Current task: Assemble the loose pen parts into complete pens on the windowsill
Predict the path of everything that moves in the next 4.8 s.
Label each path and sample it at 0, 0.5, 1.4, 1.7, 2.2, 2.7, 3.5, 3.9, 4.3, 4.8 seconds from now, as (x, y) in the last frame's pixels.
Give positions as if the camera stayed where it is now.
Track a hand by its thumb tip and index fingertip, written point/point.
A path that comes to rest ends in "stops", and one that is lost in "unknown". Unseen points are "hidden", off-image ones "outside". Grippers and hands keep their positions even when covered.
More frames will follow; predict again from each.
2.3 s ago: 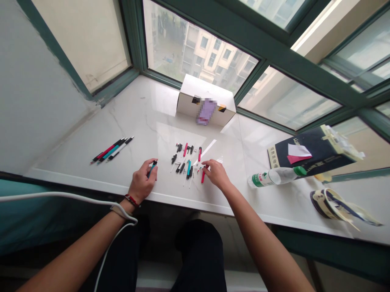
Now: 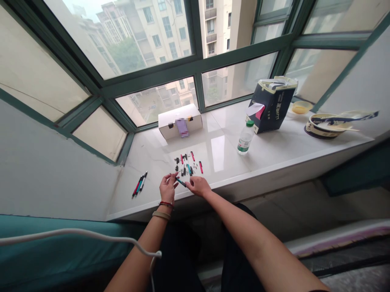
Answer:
blue pen barrel: (183, 184) (188, 182) (191, 180) (191, 179) (192, 177) (192, 177) (191, 177) (192, 178) (186, 180) (182, 183)
black pen grip section: (179, 180) (184, 185) (187, 182) stops
left hand: (174, 174)/(173, 175) (187, 185)/(187, 183) (189, 181)/(190, 181) (191, 181)/(191, 181) (190, 179)/(190, 179) (190, 178)/(191, 179) (189, 180)/(188, 179) (187, 177)/(188, 184) (188, 180)/(186, 182) (186, 183)/(184, 181)
right hand: (187, 182)/(191, 185) (188, 176)/(192, 184) (189, 175)/(194, 183) (189, 174)/(194, 183) (191, 171)/(194, 181) (191, 171)/(194, 182) (192, 171)/(193, 181) (190, 171)/(192, 181) (190, 173)/(193, 182) (189, 176)/(192, 182)

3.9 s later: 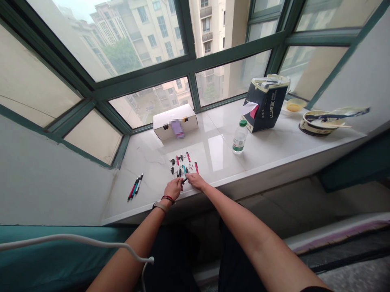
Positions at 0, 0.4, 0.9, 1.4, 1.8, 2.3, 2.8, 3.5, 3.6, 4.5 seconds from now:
blue pen barrel: (187, 179) (181, 182) (177, 185) (177, 186) (174, 186) (164, 187) (165, 186) (165, 186) (165, 186) (171, 184)
black pen grip section: (184, 181) (184, 180) (182, 181) (182, 182) (179, 182) (168, 183) (167, 182) (167, 182) (167, 182) (174, 181)
left hand: (182, 179)/(184, 186) (184, 182)/(182, 184) (182, 185)/(179, 183) (182, 184)/(180, 183) (178, 185)/(177, 185) (167, 186)/(167, 185) (167, 187)/(167, 185) (167, 187)/(167, 185) (167, 187)/(167, 185) (170, 187)/(172, 182)
right hand: (186, 173)/(188, 183) (185, 175)/(189, 183) (184, 178)/(187, 184) (185, 180)/(187, 182) (185, 179)/(186, 180) (186, 177)/(187, 177) (198, 169)/(199, 168) (195, 161)/(192, 162) (195, 161)/(192, 163) (178, 180)/(181, 183)

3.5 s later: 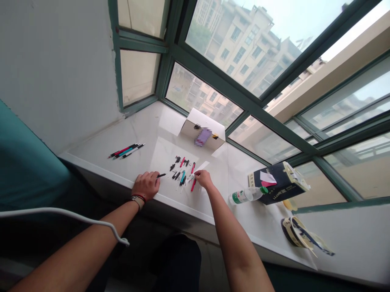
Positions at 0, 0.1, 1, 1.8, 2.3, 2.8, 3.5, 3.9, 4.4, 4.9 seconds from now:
blue pen barrel: (158, 176) (158, 176) (164, 179) (163, 183) (166, 184) (167, 185) (167, 185) (169, 185) (167, 185) (166, 183)
black pen grip section: (163, 174) (163, 174) (169, 179) (168, 184) (171, 185) stops
left hand: (159, 179)/(159, 177) (159, 179)/(159, 177) (162, 181)/(166, 178) (164, 185)/(166, 181) (166, 186)/(165, 185) stops
right hand: (197, 177)/(193, 175) (196, 177)/(193, 176) (175, 182)/(173, 187) (171, 184)/(171, 186) (175, 183)/(175, 189) (175, 182)/(174, 193) (176, 182)/(175, 192) (177, 182)/(176, 193) (174, 176)/(171, 187) unknown

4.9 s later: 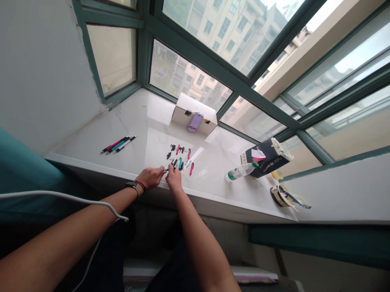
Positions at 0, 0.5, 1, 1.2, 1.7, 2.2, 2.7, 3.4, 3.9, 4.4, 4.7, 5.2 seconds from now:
black pen grip section: (171, 172) (171, 172) (171, 174) (171, 175) (171, 175) (171, 176) (171, 175) (171, 175) (170, 175) (174, 173) (178, 173) (184, 171)

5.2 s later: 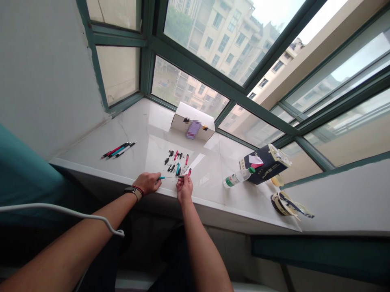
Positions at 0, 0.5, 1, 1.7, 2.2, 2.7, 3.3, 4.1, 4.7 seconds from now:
black pen grip section: (180, 177) (180, 176) (180, 177) (181, 176) (187, 179) (193, 178) (184, 179) (183, 179) (181, 179)
right hand: (187, 174)/(184, 177) (185, 174)/(183, 177) (184, 174)/(182, 176) (189, 175)/(186, 178) (192, 177)/(190, 181) (194, 173)/(197, 174) (184, 173)/(185, 175) stops

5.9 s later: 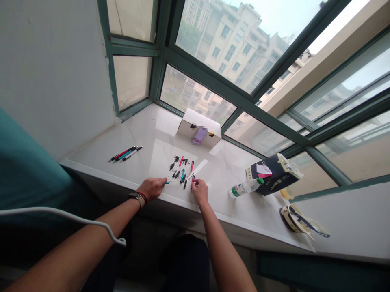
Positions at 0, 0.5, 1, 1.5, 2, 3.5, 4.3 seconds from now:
right hand: (194, 183)/(193, 182) (194, 182)/(193, 181) (186, 185)/(186, 184) (186, 185)/(185, 187) (185, 187)/(184, 188) (190, 185)/(189, 183) (192, 187)/(191, 185)

